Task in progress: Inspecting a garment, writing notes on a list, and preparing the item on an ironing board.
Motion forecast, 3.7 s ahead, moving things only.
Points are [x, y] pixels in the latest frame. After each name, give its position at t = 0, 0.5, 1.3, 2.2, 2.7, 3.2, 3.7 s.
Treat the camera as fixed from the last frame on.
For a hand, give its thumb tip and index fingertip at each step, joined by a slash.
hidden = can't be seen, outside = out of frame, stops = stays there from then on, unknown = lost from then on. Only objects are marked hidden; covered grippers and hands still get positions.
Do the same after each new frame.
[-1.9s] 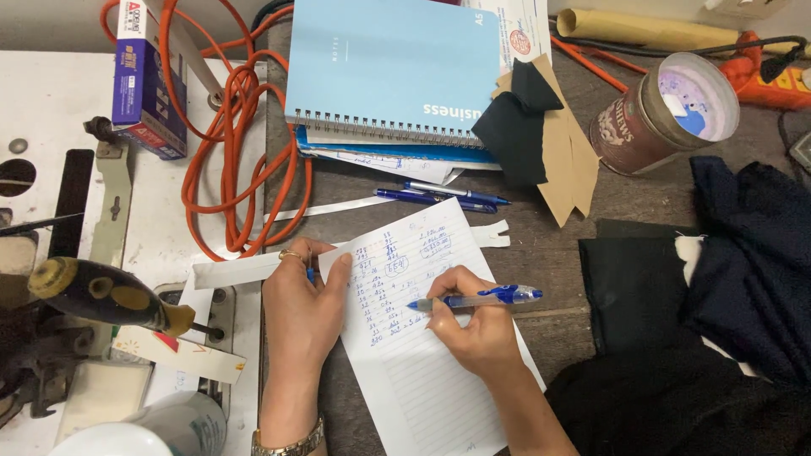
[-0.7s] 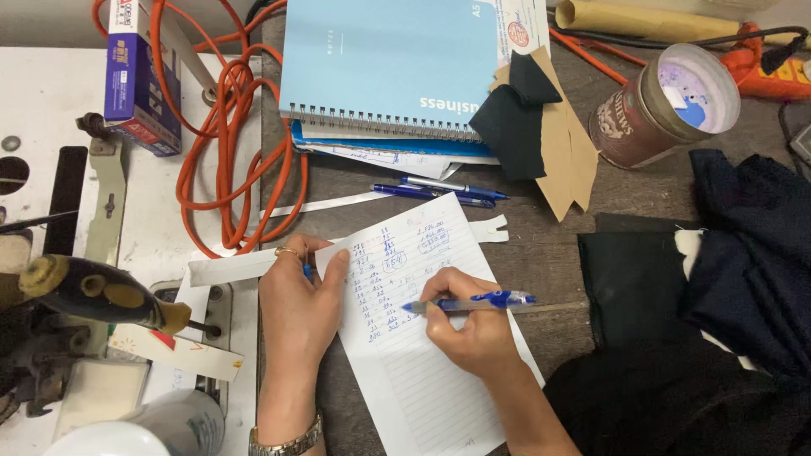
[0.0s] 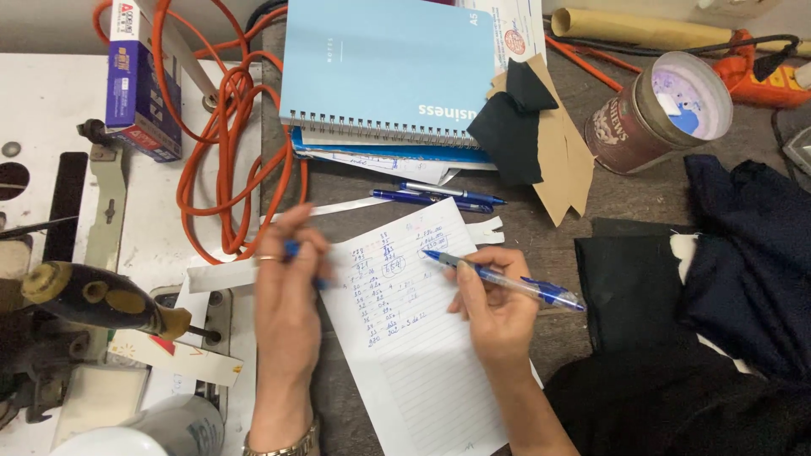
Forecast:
blue and clear ballpoint pen: [503, 280] [483, 279] [501, 268] [535, 333] [466, 424] outside outside
white sheet with handwritten notes: [424, 334] [424, 334] [424, 334] [413, 349] [370, 379] [338, 356] [362, 330]
blue seam ripper: [302, 260] [291, 265] [277, 272] outside outside outside outside
left hand: [311, 247]/[313, 216] [347, 252]/[362, 223] [282, 245]/[304, 241] outside outside/[292, 439] outside outside
right hand: [463, 268]/[470, 262] [469, 273]/[455, 256] [481, 261]/[473, 244] [488, 341]/[505, 316] [432, 434]/[434, 422] outside outside

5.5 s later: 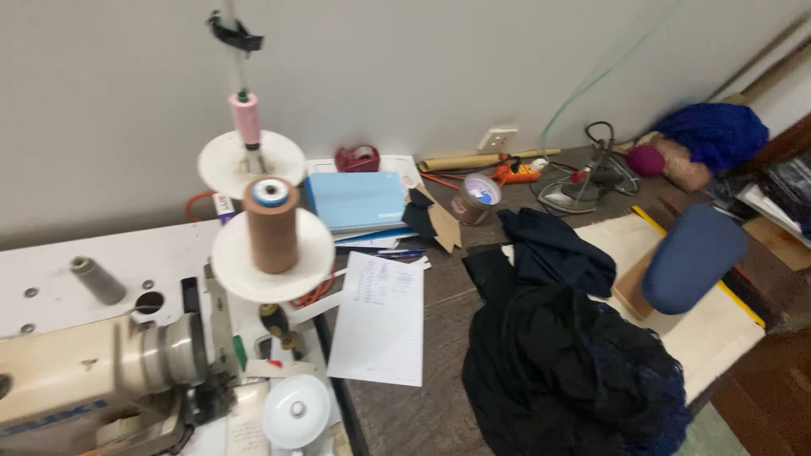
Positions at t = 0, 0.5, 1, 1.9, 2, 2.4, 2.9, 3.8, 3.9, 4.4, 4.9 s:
blue seam ripper: hidden hidden [641, 454] [638, 350] [654, 344] outside [733, 276] [738, 271] [736, 272] [744, 270] [740, 263]
black garment with navy lace: [570, 374] [570, 374] [570, 374] [573, 345] [583, 338] [752, 272] [648, 312] [650, 315] [646, 315] [649, 313] [654, 317]

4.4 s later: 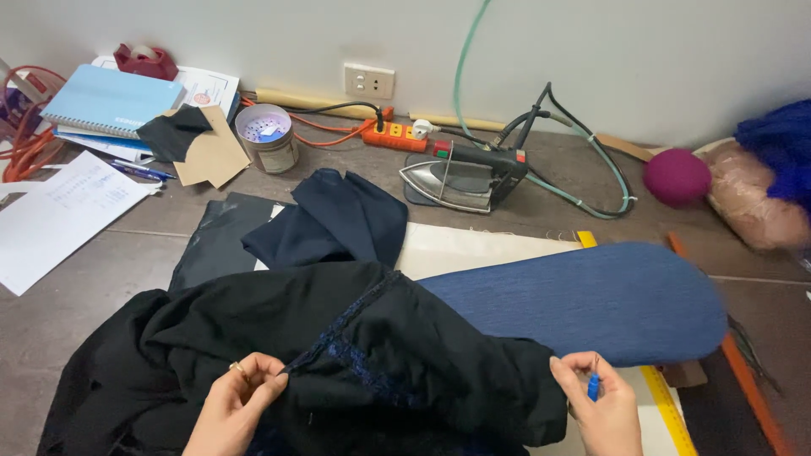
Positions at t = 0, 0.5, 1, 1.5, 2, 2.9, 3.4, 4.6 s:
blue seam ripper: [593, 385] [589, 369] [614, 372] [406, 445] [398, 440] [474, 419] [442, 323] [447, 338]
black garment with navy lace: [317, 361] [313, 368] [316, 371] [315, 371] [311, 370] [314, 363] [309, 361] [299, 379]
left hand: [283, 374]/[288, 379] [274, 413]/[283, 397] [304, 419]/[288, 435] [301, 398]/[328, 406] [288, 389]/[266, 427] [272, 350]/[276, 348] [383, 318]/[377, 309] [291, 446]/[301, 424]
right hand: [558, 361]/[561, 377] [569, 336]/[556, 358] [583, 341]/[588, 350] [364, 438]/[369, 429] [360, 438]/[372, 435] [434, 403]/[434, 420] [406, 324]/[410, 321] [407, 325]/[408, 313]

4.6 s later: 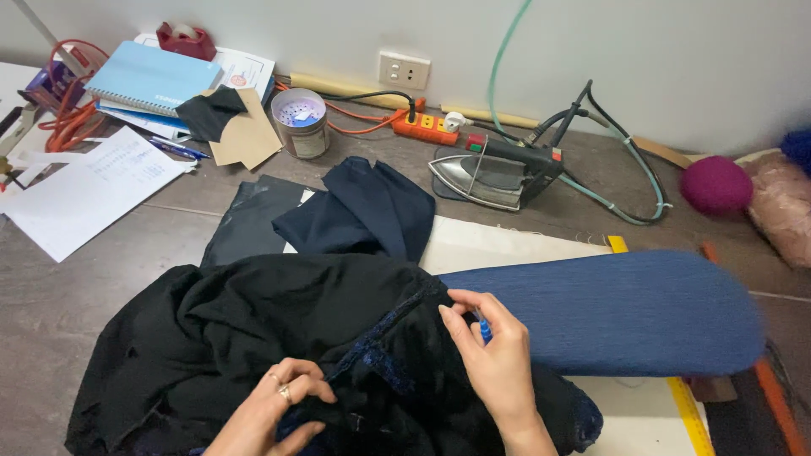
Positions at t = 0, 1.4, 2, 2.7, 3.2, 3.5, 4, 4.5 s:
blue seam ripper: [484, 328] [243, 238] [184, 273] [151, 302] [145, 303] [146, 310] [196, 310] [199, 353]
black garment with navy lace: [332, 357] [185, 329] [111, 338] [142, 326] [144, 324] [145, 324] [154, 319] [174, 323]
left hand: [321, 422]/[332, 401] [70, 313]/[79, 289] [112, 361]/[118, 359] [142, 318]/[136, 289] [154, 321]/[145, 316] [151, 325]/[159, 311] [124, 315]/[123, 313] [122, 321]/[123, 320]
right hand: [444, 312]/[445, 300] [194, 234]/[199, 232] [163, 269]/[162, 269] [130, 305]/[127, 306] [127, 307]/[126, 310] [129, 312]/[126, 315] [186, 295]/[190, 318] [184, 355]/[180, 351]

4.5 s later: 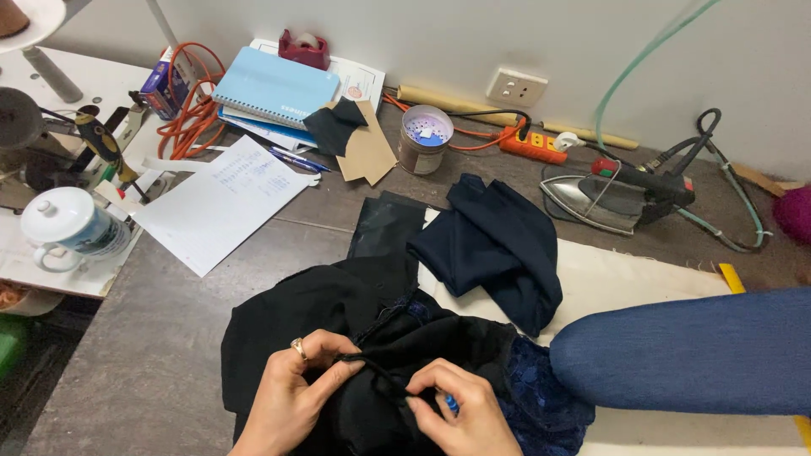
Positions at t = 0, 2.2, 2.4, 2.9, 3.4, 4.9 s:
blue seam ripper: [450, 402] [321, 233] stops
black garment with navy lace: [390, 362] [354, 312] [359, 318] [382, 360] [383, 374] [369, 365]
white tailor's chalk: hidden [407, 136] [402, 218] [417, 349] [415, 343] [378, 368]
left hand: [359, 363]/[359, 362] [353, 342]/[349, 347] [350, 340]/[345, 341] [344, 372]/[344, 370] [356, 383]/[358, 383] [307, 386]/[306, 384]
right hand: [412, 397]/[412, 394] [405, 144]/[419, 137] [405, 227]/[400, 237] [404, 366]/[404, 364] [403, 365]/[409, 362] [350, 391]/[358, 382]

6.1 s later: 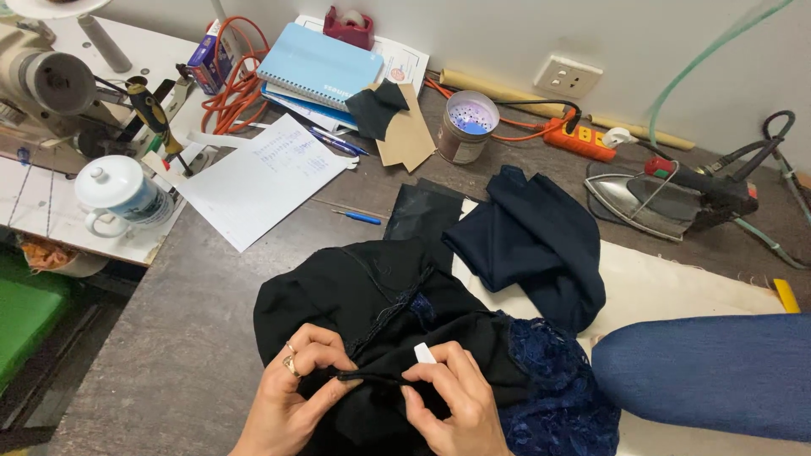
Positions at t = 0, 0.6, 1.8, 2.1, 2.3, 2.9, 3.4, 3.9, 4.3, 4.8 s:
white tailor's chalk: [424, 355] [431, 366] [431, 368] [440, 358] [454, 348] [404, 378] [402, 380] [398, 383] [417, 388] [476, 351]
left hand: [355, 374]/[351, 373] [352, 382]/[345, 381] [397, 393]/[400, 375] [395, 391]/[399, 376] [395, 392]/[398, 377] [392, 393]/[393, 377] [391, 394]/[390, 380] [387, 393]/[388, 384] [383, 389]/[385, 378] [358, 382]/[365, 376]
right hand: [407, 383]/[409, 377] [417, 388]/[415, 383] [420, 391]/[415, 385] [428, 385]/[415, 373] [451, 364]/[430, 341] [412, 371]/[403, 369] [406, 372]/[402, 372] [397, 376]/[407, 378] [436, 382]/[418, 373] [476, 370]/[456, 364]

